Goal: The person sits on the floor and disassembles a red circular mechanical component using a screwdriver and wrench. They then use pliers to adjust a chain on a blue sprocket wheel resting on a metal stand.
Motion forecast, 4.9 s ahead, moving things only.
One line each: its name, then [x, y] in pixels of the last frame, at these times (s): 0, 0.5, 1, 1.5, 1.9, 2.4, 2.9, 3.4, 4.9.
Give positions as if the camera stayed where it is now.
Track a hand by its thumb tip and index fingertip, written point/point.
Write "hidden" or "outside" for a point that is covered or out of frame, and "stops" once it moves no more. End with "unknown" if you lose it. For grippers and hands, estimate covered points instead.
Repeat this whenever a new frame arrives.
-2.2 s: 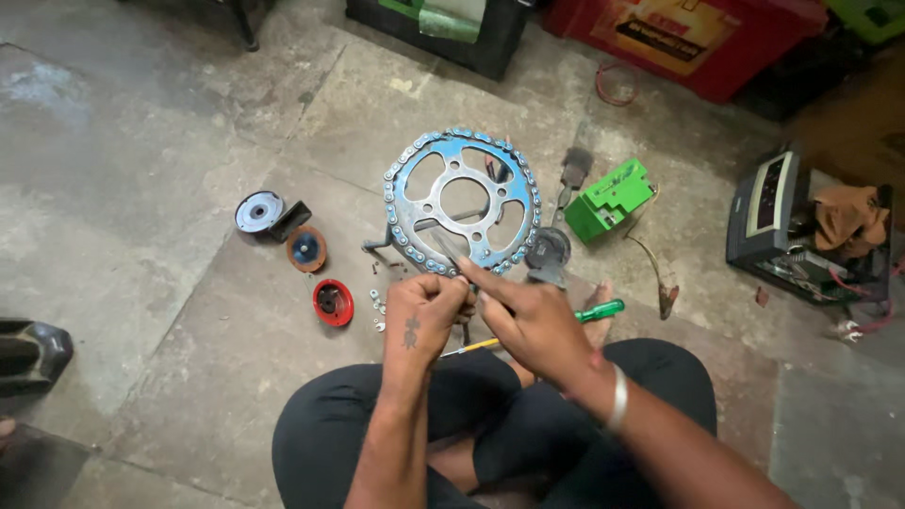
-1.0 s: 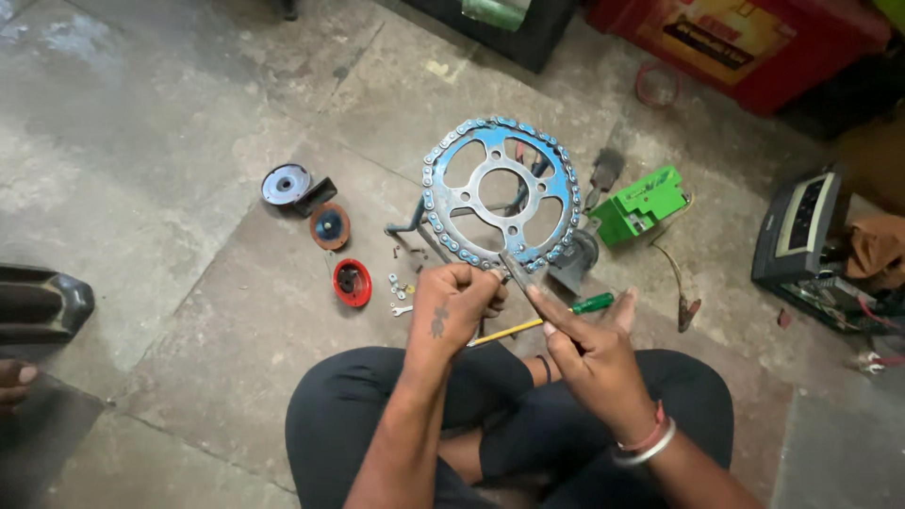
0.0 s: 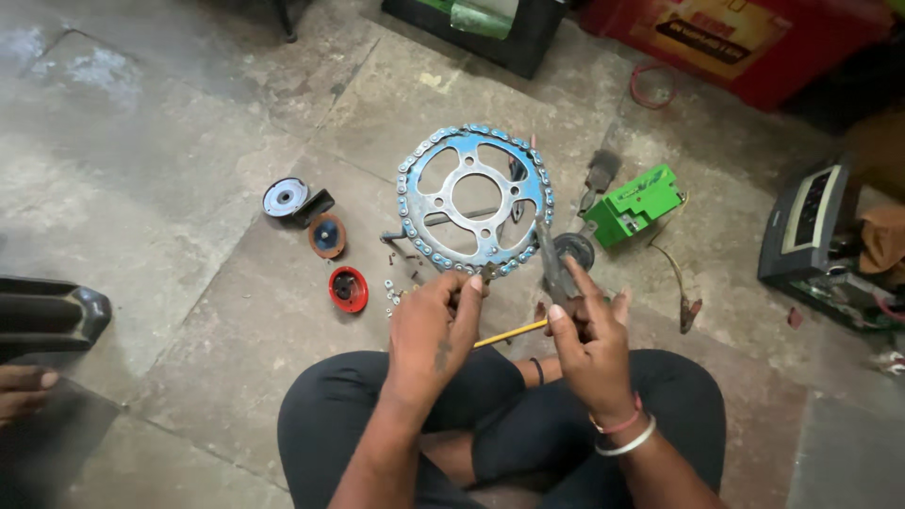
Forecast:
flat metal file: [557, 283] [563, 300] [540, 302] [533, 305] [514, 283] [504, 271] [506, 281] [514, 287] [493, 253]
left hand: [479, 280]/[479, 289] [480, 268]/[463, 296] [489, 274]/[482, 264] [484, 293]/[493, 271] [484, 298]/[484, 279] [481, 299]/[486, 268] [480, 305]/[485, 274] [474, 299]/[481, 273] [473, 298]/[485, 268]
right hand: [553, 312]/[569, 262] [558, 328]/[569, 285] [541, 338]/[545, 291] [534, 334]/[528, 289] [527, 327]/[507, 275] [517, 310]/[499, 261] [525, 324]/[505, 273] [527, 333]/[511, 282] [512, 308]/[498, 255]

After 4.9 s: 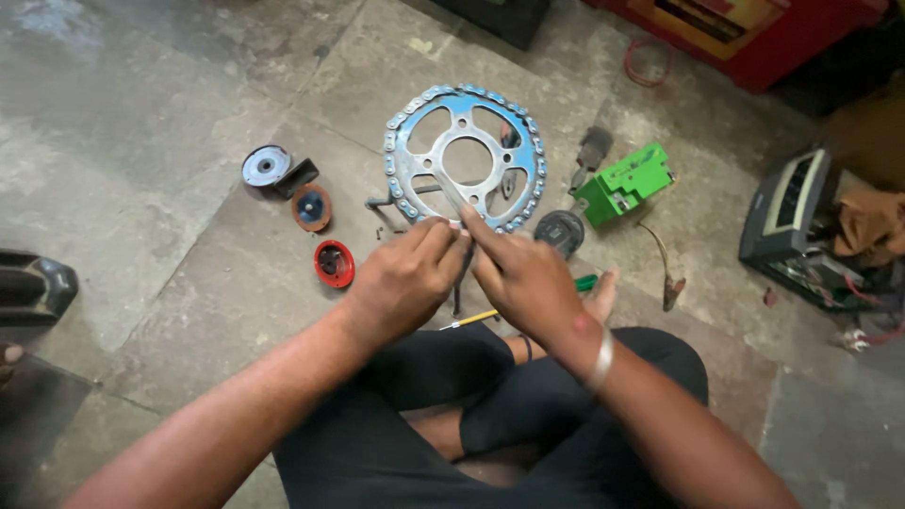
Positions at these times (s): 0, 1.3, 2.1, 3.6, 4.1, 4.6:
flat metal file: [471, 219] [479, 233] [554, 274] [492, 256] [500, 259] [475, 246]
small metal contact piece: [458, 226] [461, 231] [471, 230] [465, 240] stops
left hand: [449, 263]/[461, 233] [452, 258]/[464, 232] [447, 253]/[466, 235] [441, 274]/[445, 263] stops
right hand: [489, 275]/[476, 221] [489, 267]/[475, 216] [542, 293]/[559, 239] [502, 294]/[487, 258] [506, 293]/[488, 252] [494, 279]/[474, 237]

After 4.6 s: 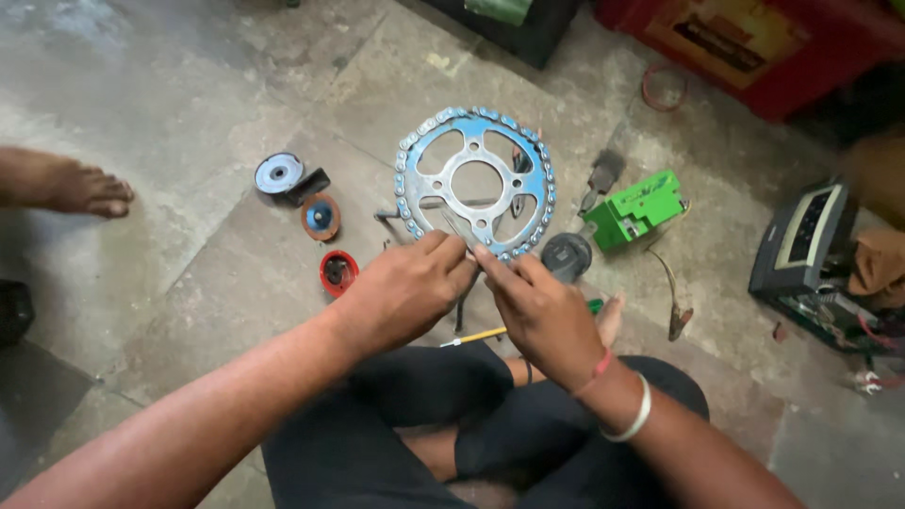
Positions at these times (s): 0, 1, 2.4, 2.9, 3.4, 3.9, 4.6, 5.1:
flat metal file: [481, 256] [504, 278] [551, 280] [512, 283] [504, 278] [482, 263] [490, 269] [474, 252]
right hand: [498, 289]/[481, 247] [509, 310]/[492, 264] [549, 302]/[559, 251] [510, 307]/[502, 267] [505, 303]/[490, 265] [496, 290]/[482, 250] [494, 300]/[481, 257] [483, 292]/[473, 250]

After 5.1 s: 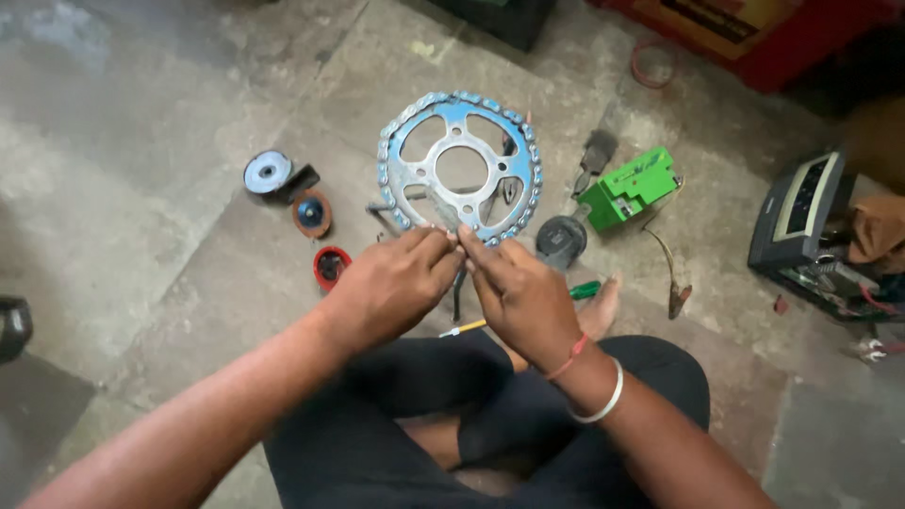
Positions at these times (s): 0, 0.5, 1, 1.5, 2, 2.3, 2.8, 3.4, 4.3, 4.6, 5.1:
flat metal file: [468, 240] [487, 266] [479, 250] [466, 220] [534, 262] [488, 261] [478, 246] [480, 247] [554, 242] [548, 245] [545, 249]
left hand: [438, 280]/[453, 253] [433, 275]/[448, 251] [433, 269]/[446, 249] [434, 268]/[446, 252] [435, 267]/[447, 250] [432, 268]/[444, 248] [436, 268]/[440, 259] [435, 271]/[439, 262] [450, 263]/[448, 241] stops
right hand: [478, 280]/[467, 239] [490, 291]/[479, 248] [483, 282]/[473, 240] [484, 268]/[470, 227] [546, 292]/[543, 260] [490, 285]/[485, 241] [486, 275]/[467, 237] [497, 278]/[472, 239] [557, 270]/[560, 230] [551, 274]/[555, 235] [547, 276]/[551, 237]

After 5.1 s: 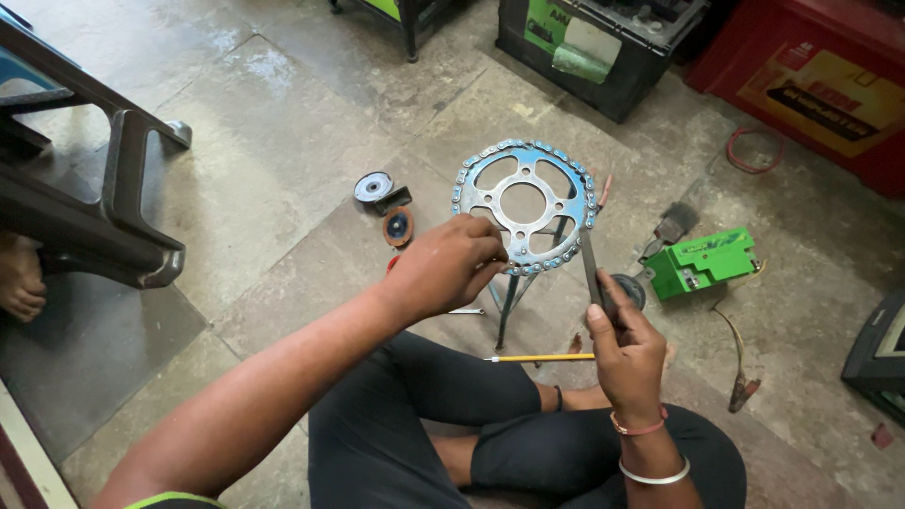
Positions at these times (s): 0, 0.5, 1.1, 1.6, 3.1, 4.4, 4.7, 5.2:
flat metal file: [594, 284] [585, 293] [584, 307] [577, 312] [504, 344] [515, 271] [525, 264] [526, 258]
small metal contact piece: [506, 262] [494, 308] [538, 336] [536, 334] [514, 330] [566, 287] [531, 271] [528, 268]
left hand: [501, 270]/[502, 261] [486, 302]/[494, 292] [526, 337]/[528, 326] [521, 339]/[530, 335] [499, 328]/[512, 325] [508, 280]/[533, 284] [515, 277]/[523, 274] [510, 277]/[515, 271]
right hand: [591, 310]/[602, 275] [581, 317]/[592, 280] [550, 333]/[546, 323] [556, 329]/[547, 323] [516, 339]/[518, 323] [578, 293]/[576, 279] [545, 279]/[544, 266] [541, 269]/[547, 270]

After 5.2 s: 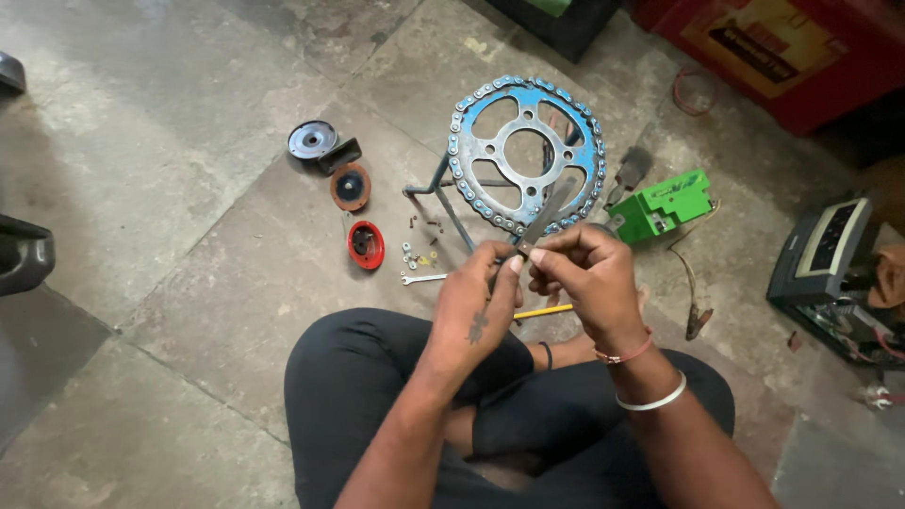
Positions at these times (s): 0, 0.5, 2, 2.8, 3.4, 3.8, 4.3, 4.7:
small metal contact piece: [526, 247] [525, 249] [546, 226] [551, 217] [520, 253] [512, 260] [532, 238] [515, 256]
left hand: [515, 261]/[515, 252] [507, 266]/[517, 252] [504, 271]/[519, 269] [500, 267]/[518, 251] stops
right hand: [542, 248]/[547, 248] [541, 242]/[548, 243] [547, 233]/[552, 237] [546, 237]/[552, 245] [530, 248]/[537, 252] [529, 243]/[540, 247] [530, 248]/[539, 253] [524, 256]/[533, 256]

